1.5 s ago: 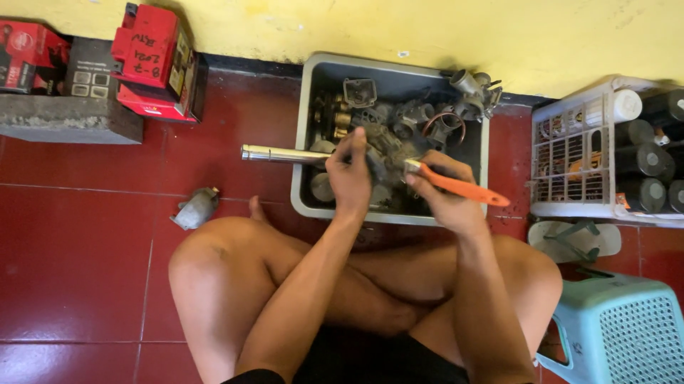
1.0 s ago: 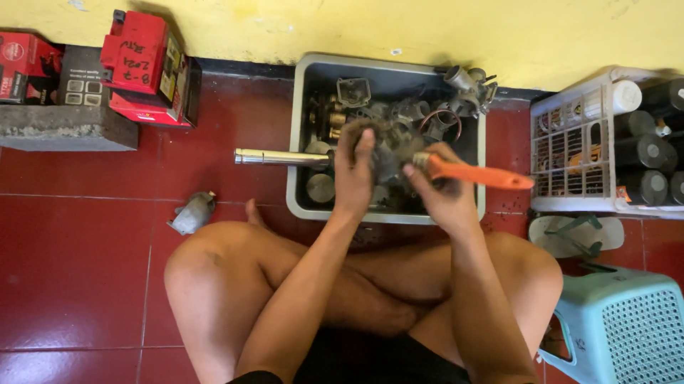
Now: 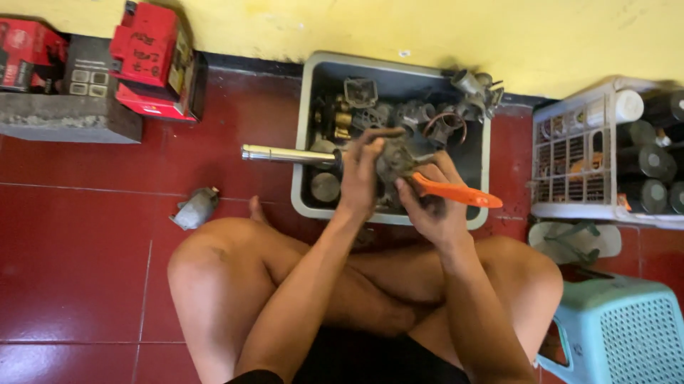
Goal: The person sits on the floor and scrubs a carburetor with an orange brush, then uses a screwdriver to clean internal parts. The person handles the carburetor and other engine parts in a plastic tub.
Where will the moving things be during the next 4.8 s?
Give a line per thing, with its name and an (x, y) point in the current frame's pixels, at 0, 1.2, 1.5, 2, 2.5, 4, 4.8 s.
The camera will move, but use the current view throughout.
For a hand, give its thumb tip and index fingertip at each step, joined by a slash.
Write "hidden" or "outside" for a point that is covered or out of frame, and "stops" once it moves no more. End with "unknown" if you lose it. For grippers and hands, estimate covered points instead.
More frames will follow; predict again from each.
orange-handled brush: (445, 190) (469, 150) (477, 142) (443, 167) (488, 148) (344, 158) (428, 380)
dirty carburetor body: (393, 162) (400, 166) (408, 172) (372, 155) (422, 172) hidden hidden
grey carburetor float bowl: (196, 209) (196, 209) (196, 209) (196, 209) (196, 209) (124, 248) outside
left hand: (385, 138)/(399, 129) (389, 149)/(403, 140) (391, 151)/(409, 145) (358, 129)/(365, 125) (428, 182)/(421, 154) (115, 261)/(139, 223) (306, 358)/(344, 266)
right hand: (398, 179)/(411, 188) (415, 162)/(422, 169) (427, 152)/(428, 161) (389, 176)/(405, 181) (439, 160)/(444, 159) (308, 175)/(317, 180) outside/(391, 350)

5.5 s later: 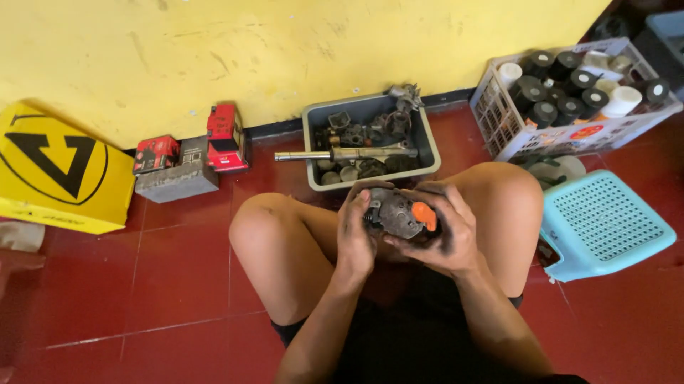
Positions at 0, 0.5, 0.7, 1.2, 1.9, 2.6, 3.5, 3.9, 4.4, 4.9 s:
orange-handled brush: (424, 217) (427, 124) (391, 97) (375, 97) (405, 91) (382, 138) (412, 104) (389, 128) (370, 154) (416, 111)
grey carburetor float bowl: (393, 213) (381, 128) (355, 104) (346, 104) (333, 131) (346, 137) (329, 136) (343, 135) (336, 140) (341, 146)
left hand: (365, 190)/(385, 185) (341, 125)/(375, 103) (317, 102)/(344, 92) (335, 104)/(338, 101) (320, 126)/(337, 123) (348, 122)/(350, 125) (314, 122)/(336, 123) (337, 117)/(346, 117) (327, 129)/(329, 125) (323, 131)/(344, 134)
right hand: (389, 235)/(409, 194) (387, 153)/(404, 119) (355, 128)/(375, 91) (359, 114)/(368, 114) (405, 92)/(405, 99) (354, 152)/(354, 139) (391, 113)/(394, 110) (356, 142)/(361, 129) (348, 162)/(349, 154) (390, 116)/(399, 108)

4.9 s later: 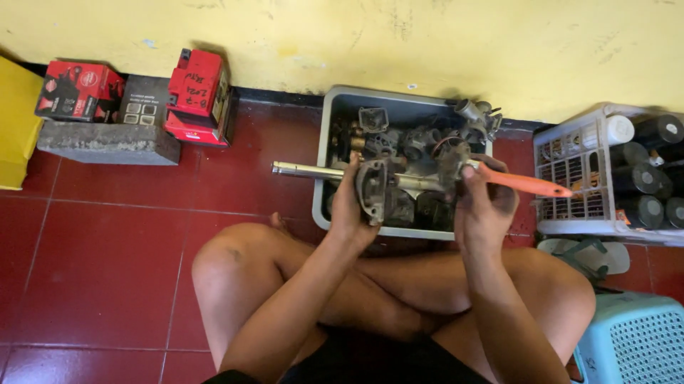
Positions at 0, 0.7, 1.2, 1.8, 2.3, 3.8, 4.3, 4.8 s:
orange-handled brush: (507, 179) (439, 216) (458, 222) (436, 222) (499, 183) (442, 206) (514, 183) (430, 212)
grey carburetor float bowl: (377, 190) (374, 183) (399, 196) (404, 198) (377, 186) (388, 197) (385, 199) (379, 199)
left hand: (357, 154)/(383, 161) (356, 150)/(364, 142) (379, 176)/(402, 163) (391, 183)/(407, 173) (370, 150)/(383, 164) (376, 164)/(392, 173) (371, 158)/(396, 170) (365, 160)/(374, 166)
right hand: (463, 168)/(480, 162) (389, 220)/(394, 208) (406, 212)/(416, 201) (394, 221)/(405, 217) (458, 180)/(469, 173) (402, 205)/(409, 195) (466, 184)/(475, 185) (384, 229)/(388, 212)

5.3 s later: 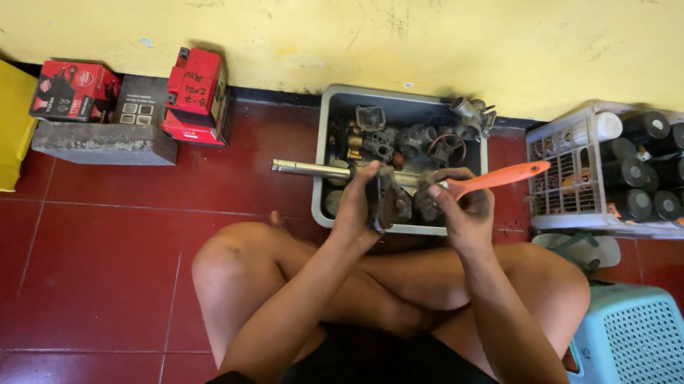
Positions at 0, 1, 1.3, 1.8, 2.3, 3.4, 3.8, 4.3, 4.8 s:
orange-handled brush: (487, 179) (471, 172) (494, 203) (544, 312) (625, 358) (512, 291) (490, 119) (455, 190) (456, 196)
grey carburetor float bowl: (385, 198) (384, 179) (387, 197) (396, 267) (433, 305) (408, 201) (401, 142) (400, 166) (399, 178)
left hand: (380, 161)/(386, 170) (405, 184)/(384, 149) (388, 173)/(395, 167) (379, 235)/(399, 235) (425, 273)/(438, 267) (394, 151)/(419, 162) (391, 97)/(405, 106) (388, 132)/(404, 145) (386, 157)/(395, 172)
right hand: (429, 191)/(437, 184) (410, 181)/(424, 185) (436, 210)/(452, 201) (468, 306)/(486, 306) (522, 347)/(532, 343) (432, 266)/(453, 249) (438, 124)/(449, 113) (409, 186)/(417, 178) (407, 187)/(424, 187)

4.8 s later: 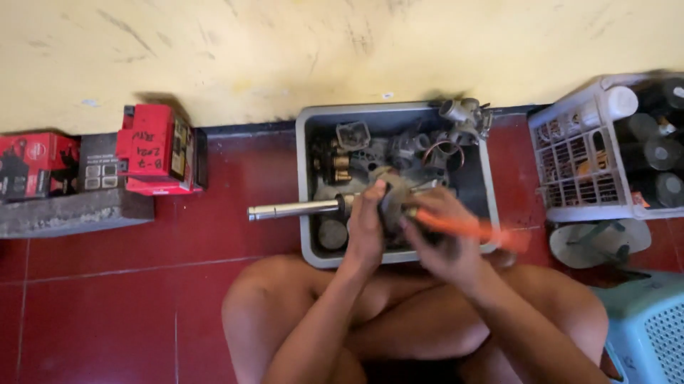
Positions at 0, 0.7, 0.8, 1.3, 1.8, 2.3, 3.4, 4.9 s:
orange-handled brush: (457, 226) (516, 181) (449, 225) (504, 193) (550, 212) (453, 219) (464, 234) (494, 209)
grey carburetor float bowl: (393, 201) (374, 196) (378, 197) (400, 209) (405, 213) (388, 201) (394, 209) (391, 214)
left hand: (376, 182)/(389, 193) (340, 167)/(371, 174) (348, 165)/(383, 169) (385, 173)/(405, 180) (393, 187)/(416, 188) (371, 178)/(395, 172) (389, 202)/(384, 180) (404, 226)/(395, 189)
right hand: (402, 221)/(420, 221) (437, 185)/(457, 183) (400, 250)/(412, 226) (429, 199)/(442, 186) (470, 207)/(483, 193) (396, 219)/(405, 212) (417, 210)/(427, 190) (426, 223)/(434, 212)

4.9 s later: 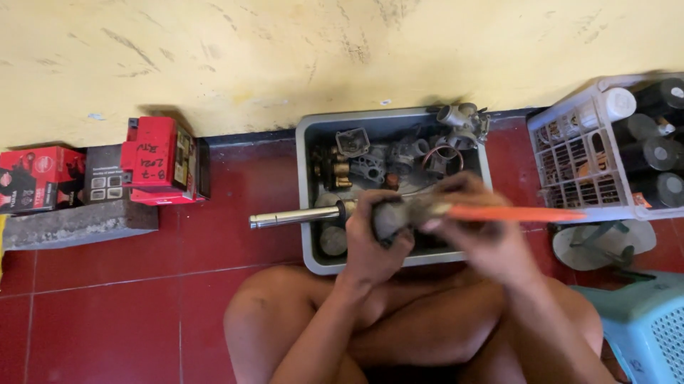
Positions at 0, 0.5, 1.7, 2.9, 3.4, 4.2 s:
orange-handled brush: (494, 212) (501, 154) (488, 153) (523, 178) (545, 202) (523, 184)
grey carburetor float bowl: (391, 219) (400, 222) (394, 185) hidden hidden hidden
left hand: (405, 230)/(395, 193) (393, 217)/(386, 199) (393, 199)/(391, 165) (381, 245)/(382, 233) (379, 258)/(376, 248) (393, 243)/(395, 240)
right hand: (427, 227)/(434, 216) (437, 193)/(445, 185) (447, 185)/(462, 174) (493, 197)/(515, 206) (505, 220)/(527, 231) (488, 209)/(506, 214)

